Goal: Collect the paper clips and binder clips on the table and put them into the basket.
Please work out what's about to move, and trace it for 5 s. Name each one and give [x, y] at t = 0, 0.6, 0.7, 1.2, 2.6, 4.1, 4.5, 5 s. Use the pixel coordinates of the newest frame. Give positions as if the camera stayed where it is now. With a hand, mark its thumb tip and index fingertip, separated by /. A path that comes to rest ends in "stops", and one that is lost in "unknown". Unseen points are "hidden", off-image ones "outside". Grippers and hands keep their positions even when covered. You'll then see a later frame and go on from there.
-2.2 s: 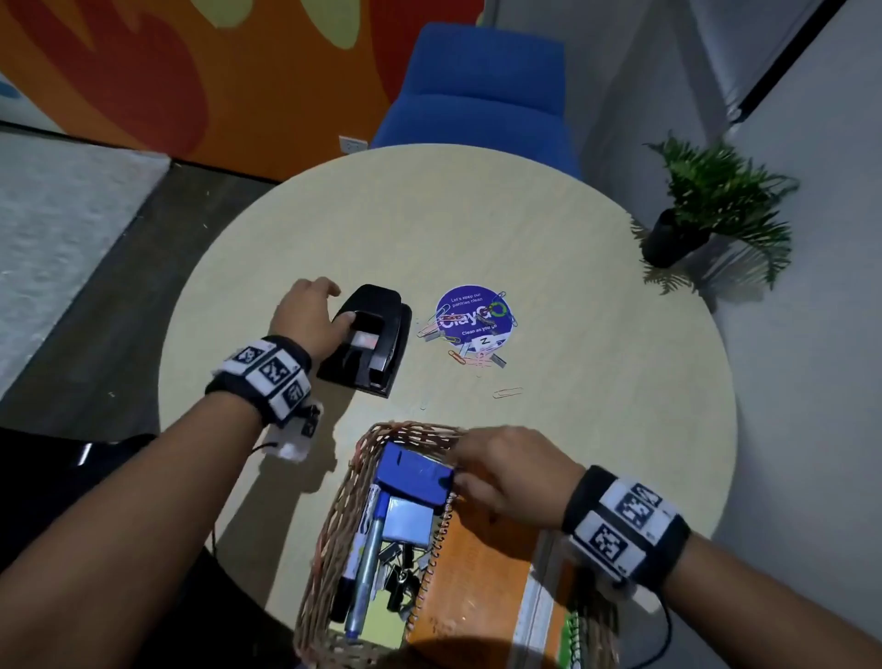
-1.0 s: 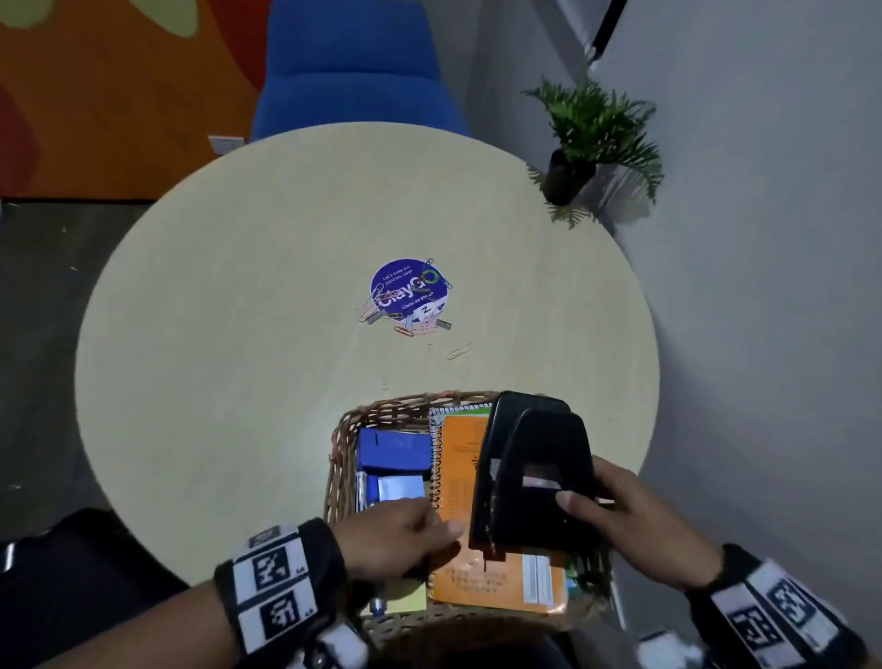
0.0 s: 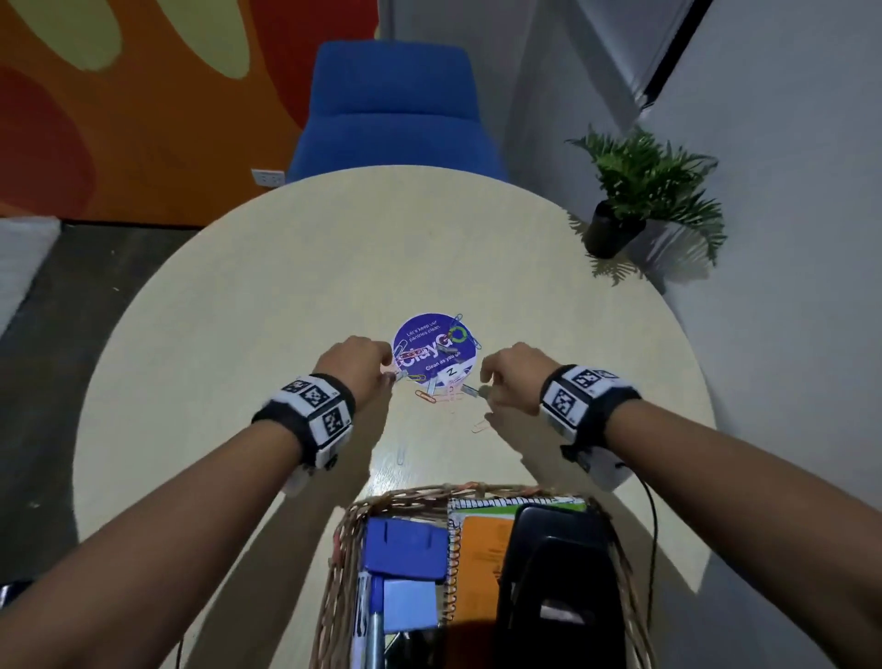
left hand: [393, 378]/[386, 370] [378, 372]/[378, 374] [376, 392]/[381, 398] outside [385, 377]/[395, 376] [436, 384]/[435, 388] [429, 381]/[432, 381] [393, 492]/[394, 485]
right hand: [489, 402]/[490, 389] [462, 388]/[466, 384] [464, 388]/[471, 385] [453, 559]/[440, 568] [462, 349]/[465, 353] [475, 355]/[469, 347] [465, 352]/[456, 344] [455, 434]/[441, 435]

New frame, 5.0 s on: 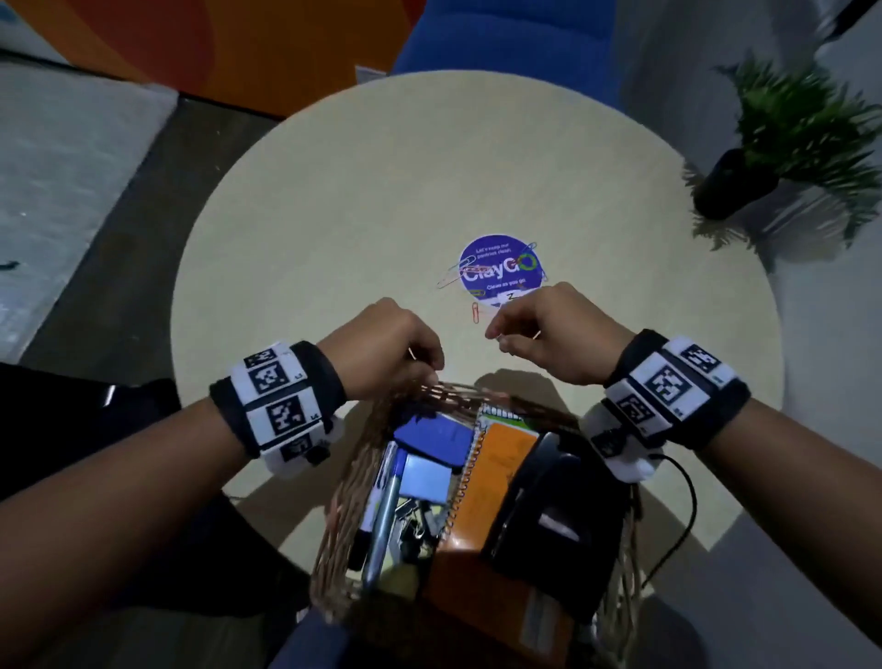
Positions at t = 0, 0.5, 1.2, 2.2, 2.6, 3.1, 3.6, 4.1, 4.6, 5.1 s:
left hand: [435, 375]/[437, 370] [377, 508]/[386, 512] [431, 358]/[431, 355] [399, 474]/[396, 472] [424, 435]/[424, 439] [451, 283]/[444, 282] [439, 269]/[440, 275] [415, 488]/[419, 487] [406, 297]/[409, 298] [436, 282]/[428, 279]
right hand: [505, 340]/[492, 338] [435, 500]/[421, 501] [538, 342]/[539, 344] [442, 505]/[423, 498] [533, 330]/[524, 318] [534, 277]/[548, 277] [539, 285]/[546, 289] [527, 357]/[508, 355] [451, 462]/[425, 465] [535, 303]/[526, 302]

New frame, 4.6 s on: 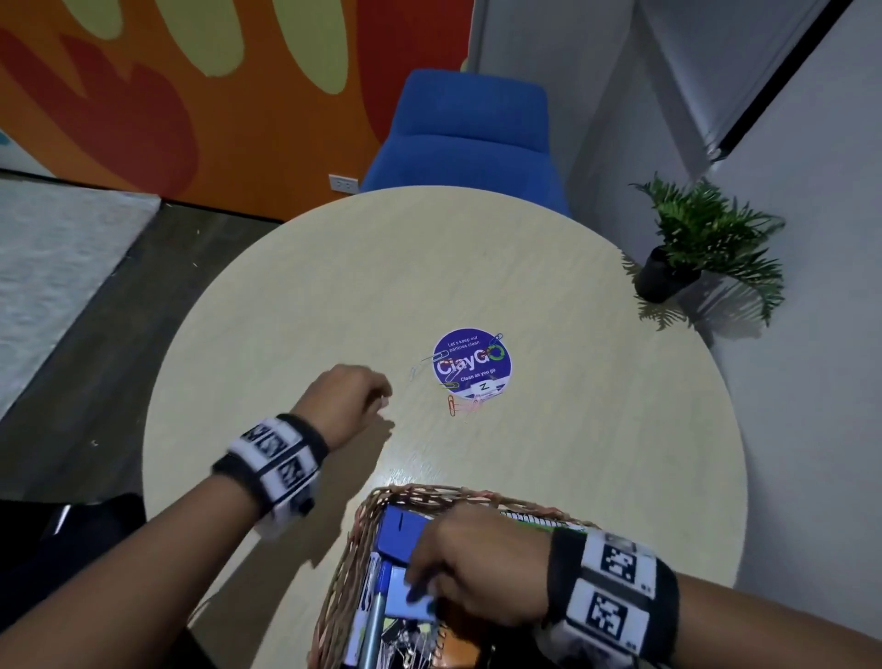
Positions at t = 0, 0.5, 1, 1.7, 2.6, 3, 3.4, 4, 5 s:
blue paper clip: [499, 337] [499, 337] [499, 337] [499, 337] [499, 337] [499, 337] [499, 337] [500, 335] [467, 462]
left hand: [384, 401]/[386, 401] [412, 377]/[404, 374] [411, 410]/[413, 405] [367, 464]/[371, 455] [413, 374]/[409, 370] [391, 396]/[395, 396] [385, 606]/[384, 627] [437, 381]/[439, 380] [399, 501]/[407, 508]
right hand: [437, 580]/[411, 584] [506, 394]/[497, 392] [507, 390]/[511, 400] [430, 577]/[400, 590] [490, 407]/[485, 410] [485, 421]/[476, 426] [446, 552]/[425, 559] [505, 353]/[498, 344] [477, 460]/[476, 466]

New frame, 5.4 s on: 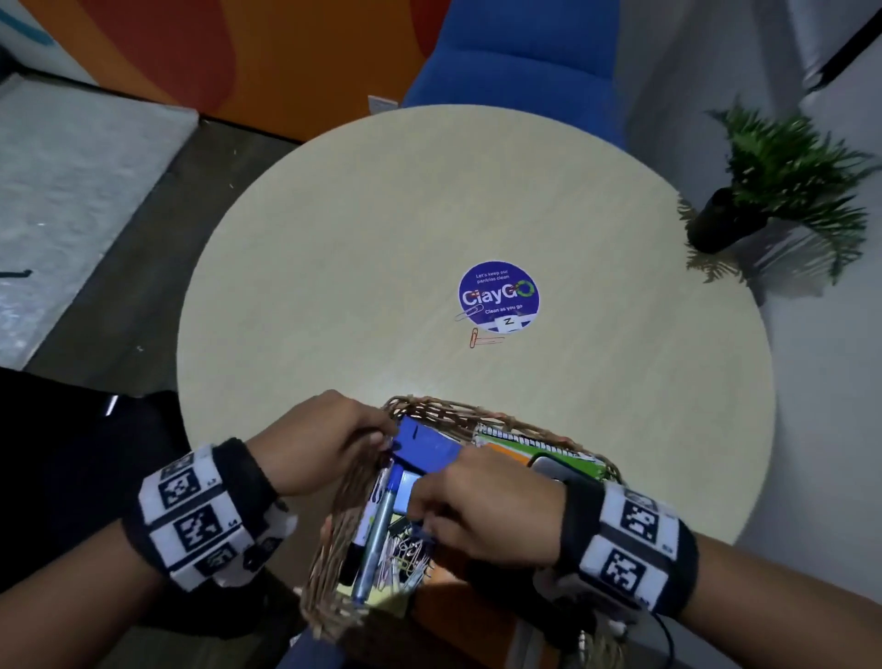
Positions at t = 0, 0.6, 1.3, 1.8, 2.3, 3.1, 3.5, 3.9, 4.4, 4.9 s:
pink paper clip: [489, 341] [489, 341] [489, 341] [489, 341] [489, 341] [483, 343] [481, 344] [417, 466] hidden hidden
left hand: [379, 438]/[397, 442] [469, 308]/[458, 304] [424, 339]/[426, 338] [373, 503]/[391, 506] [452, 328]/[467, 323] [431, 331]/[430, 335] [410, 457]/[404, 460] [362, 469]/[386, 467] [328, 409]/[341, 400] [324, 454]/[336, 448]
right hand: [432, 509]/[419, 516] [531, 295]/[521, 291] [544, 321]/[540, 325] [465, 460]/[447, 466] [518, 336]/[506, 332] [494, 339]/[503, 338] [492, 347]/[505, 351] [439, 450]/[436, 455] [492, 288]/[484, 285] [473, 311]/[486, 318]

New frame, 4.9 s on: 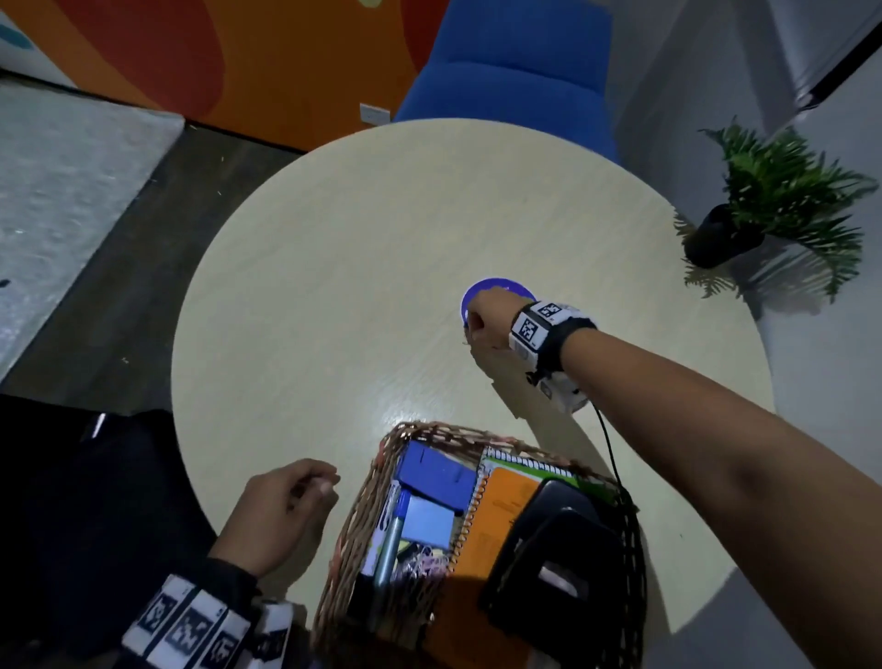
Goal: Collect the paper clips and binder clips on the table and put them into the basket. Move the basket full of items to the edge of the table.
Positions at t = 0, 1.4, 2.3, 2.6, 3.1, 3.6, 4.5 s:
black hole punch: [555, 570] [554, 577] [537, 570] [536, 562] [692, 440] [719, 390] [725, 379]
wicker basket of stationery: [482, 555] [491, 544] [516, 534] [518, 518] [680, 403] [704, 371] [709, 362]
left hand: [327, 487]/[340, 480] [370, 483]/[375, 488] [430, 593]/[436, 522] [429, 569]/[444, 491] [581, 422]/[606, 379] [634, 376]/[649, 346] [662, 372]/[647, 329]
right hand: [476, 332]/[489, 340] [653, 553]/[643, 528] [630, 638]/[608, 556] [622, 655]/[611, 549] [772, 517]/[791, 440] [771, 441]/[797, 400] [752, 443]/[737, 449]

